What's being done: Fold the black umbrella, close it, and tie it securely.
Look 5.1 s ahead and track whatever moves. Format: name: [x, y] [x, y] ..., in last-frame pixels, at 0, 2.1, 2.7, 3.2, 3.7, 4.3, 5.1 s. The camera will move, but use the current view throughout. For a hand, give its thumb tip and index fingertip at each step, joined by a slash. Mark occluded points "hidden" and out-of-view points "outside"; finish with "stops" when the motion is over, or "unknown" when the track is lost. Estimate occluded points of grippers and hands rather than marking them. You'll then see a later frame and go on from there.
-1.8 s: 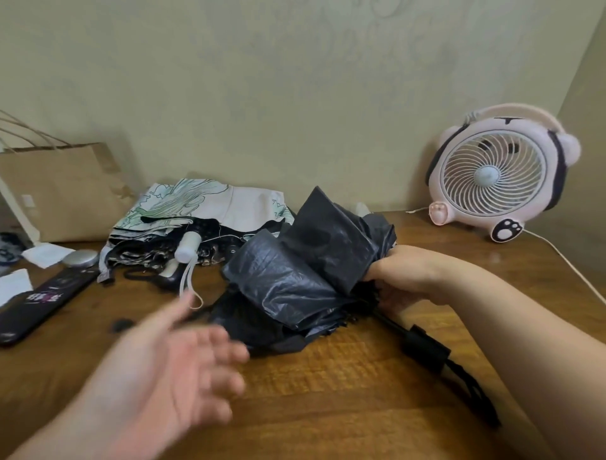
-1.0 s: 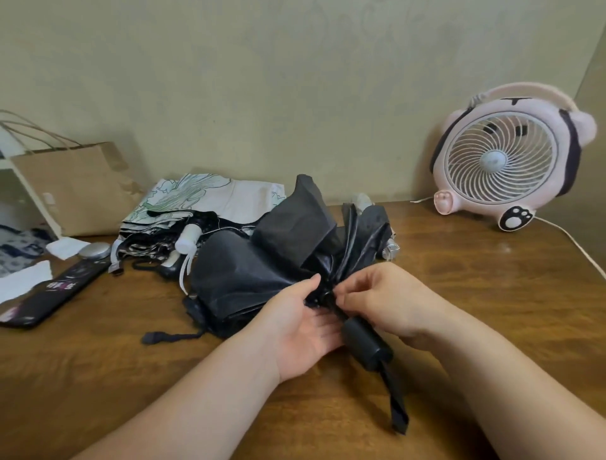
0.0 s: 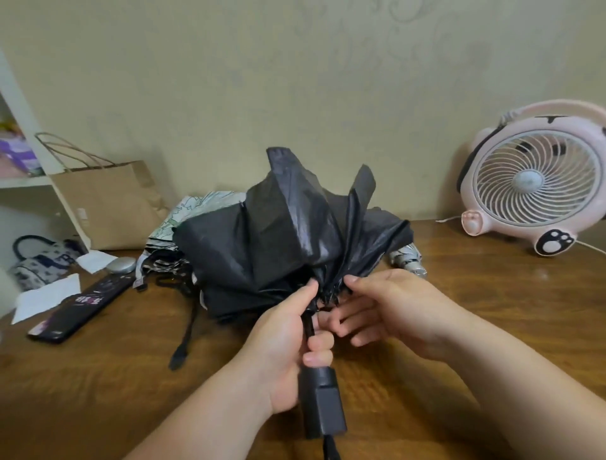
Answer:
black folding umbrella: [295, 248] [354, 253] [360, 250] [405, 232] [317, 241] [360, 222] [337, 250]
left hand: [321, 281]/[338, 315] [377, 301]/[383, 310] [380, 309]/[379, 313] [341, 257]/[336, 290] [249, 228]/[215, 208] [353, 287]/[337, 292] [242, 260]/[239, 278]
right hand: [345, 277]/[336, 304] [338, 266]/[325, 284] [346, 268]/[343, 288] [372, 276]/[389, 279] [349, 318]/[357, 316] [363, 294]/[365, 299] [358, 308]/[387, 312]

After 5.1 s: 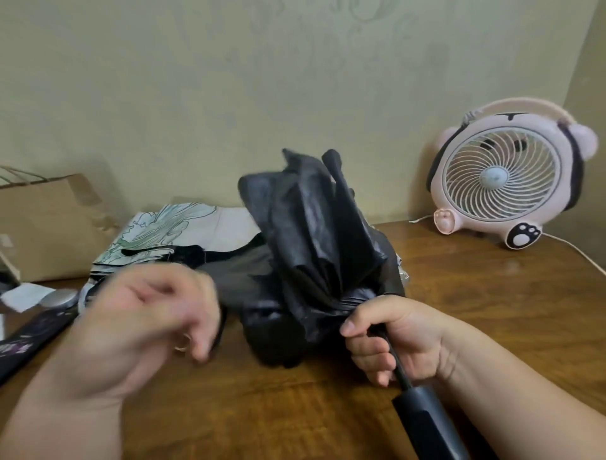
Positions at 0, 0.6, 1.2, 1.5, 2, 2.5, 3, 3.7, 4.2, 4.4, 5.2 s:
black folding umbrella: [317, 266] [330, 276] [311, 319] [312, 322] [325, 318] [335, 306] [340, 209] [319, 350] [341, 360] [340, 359] [328, 214]
left hand: [202, 290]/[199, 313] [271, 271]/[255, 247] [283, 293]/[282, 291] [281, 293]/[281, 295] [274, 281]/[254, 281] [300, 295]/[290, 305] [292, 195]/[291, 182] [274, 397]/[282, 381] [276, 384]/[284, 371] [279, 387]/[285, 374] [294, 224]/[294, 221]
right hand: [346, 331]/[379, 333] [359, 336]/[389, 344] [383, 358]/[390, 351] [380, 340]/[378, 328] [397, 356]/[407, 347] [404, 340]/[414, 330] [394, 218]/[411, 221] [389, 366]/[388, 349] [393, 339]/[400, 373] [368, 282]/[393, 365] [344, 181]/[399, 186]

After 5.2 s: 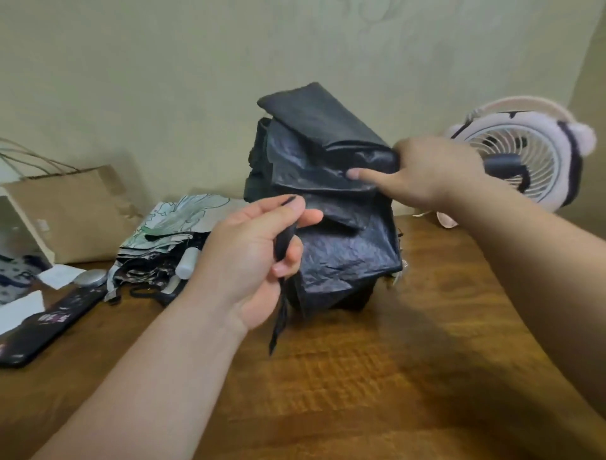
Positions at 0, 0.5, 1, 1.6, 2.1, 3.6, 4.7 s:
black folding umbrella: [331, 199] [313, 284] [307, 317] [294, 316] [294, 313] [318, 197] [341, 293]
left hand: [301, 206]/[301, 204] [277, 274]/[279, 267] [261, 283]/[261, 274] [256, 284]/[255, 275] [260, 280]/[259, 270] [283, 229]/[284, 222] unknown
right hand: [347, 170]/[398, 176] [336, 252]/[366, 276] [360, 360]/[369, 328] [350, 327]/[357, 322] [348, 320]/[348, 317] [353, 166]/[359, 189] [347, 280]/[371, 286]

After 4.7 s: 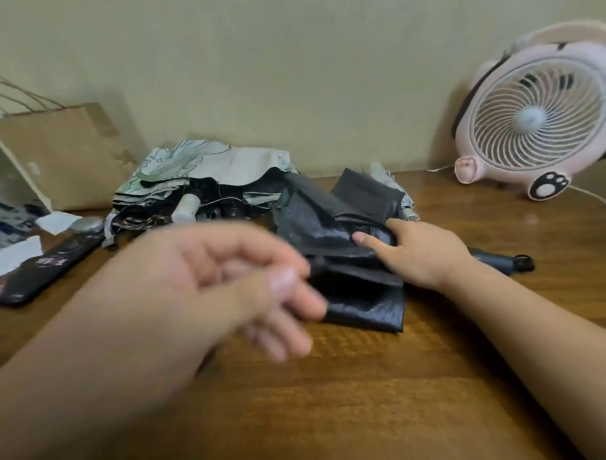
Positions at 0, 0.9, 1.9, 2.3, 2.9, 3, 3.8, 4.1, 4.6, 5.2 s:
black folding umbrella: [346, 247] [342, 236] [326, 212] [328, 234] [335, 239] [334, 252] [338, 268] [335, 271] [329, 274] [313, 277]
right hand: [354, 232]/[378, 241] [365, 211]/[388, 228] [361, 201]/[377, 238] [349, 229]/[364, 241] [369, 227]/[381, 225] [360, 249]/[379, 237] [392, 271]/[378, 245] [388, 263]/[387, 249] [365, 246]/[367, 237] [395, 351]/[385, 317]

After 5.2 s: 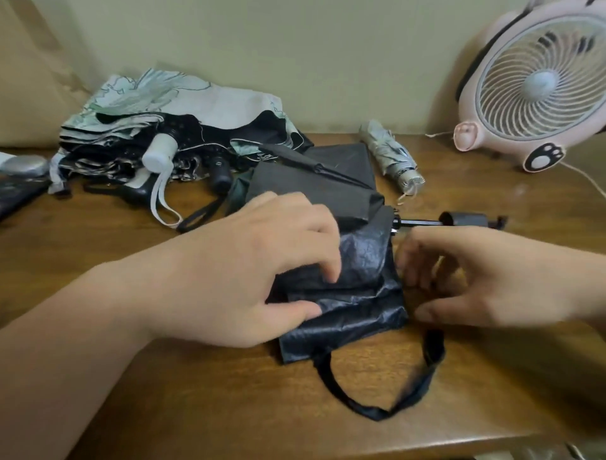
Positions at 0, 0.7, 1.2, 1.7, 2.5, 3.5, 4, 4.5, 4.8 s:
black folding umbrella: [336, 232] [337, 232] [338, 235] [335, 253] [336, 268] [323, 279] [315, 257] [319, 252] [318, 253]
left hand: [326, 312]/[333, 287] [294, 294]/[279, 284] [300, 319]/[277, 294] [314, 348]/[321, 327] [309, 400]/[316, 383] [323, 389]/[325, 357] [312, 358]/[321, 332] [290, 330]/[318, 317] [304, 334]/[320, 324]
right hand: [415, 315]/[407, 279] [405, 300]/[399, 255] [400, 310]/[404, 247] [412, 322]/[401, 287] outside/[410, 411] outside [348, 210]/[344, 197] unknown

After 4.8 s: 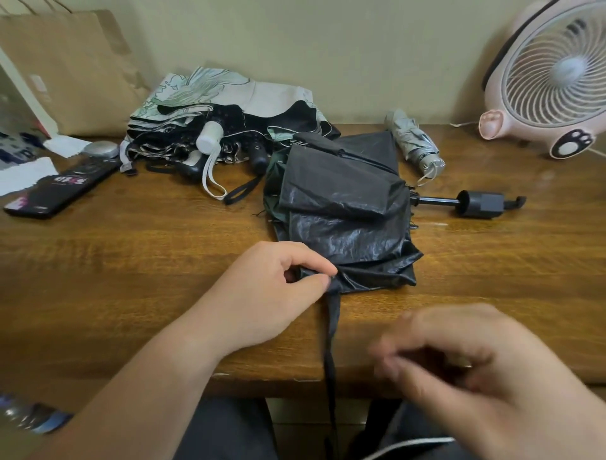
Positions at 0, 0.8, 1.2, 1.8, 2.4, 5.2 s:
black folding umbrella: [343, 211] [343, 212] [355, 210] [362, 206] [359, 211] [359, 215]
left hand: [329, 275]/[342, 269] [324, 303]/[344, 294] [350, 319]/[338, 326] [368, 257]/[384, 235] [363, 312]/[362, 301] [392, 180]/[389, 172]
right hand: [400, 347]/[395, 345] [412, 289]/[403, 280] [441, 304]/[448, 301] [412, 281]/[429, 262] [414, 287]/[431, 266] [405, 209]/[412, 186]

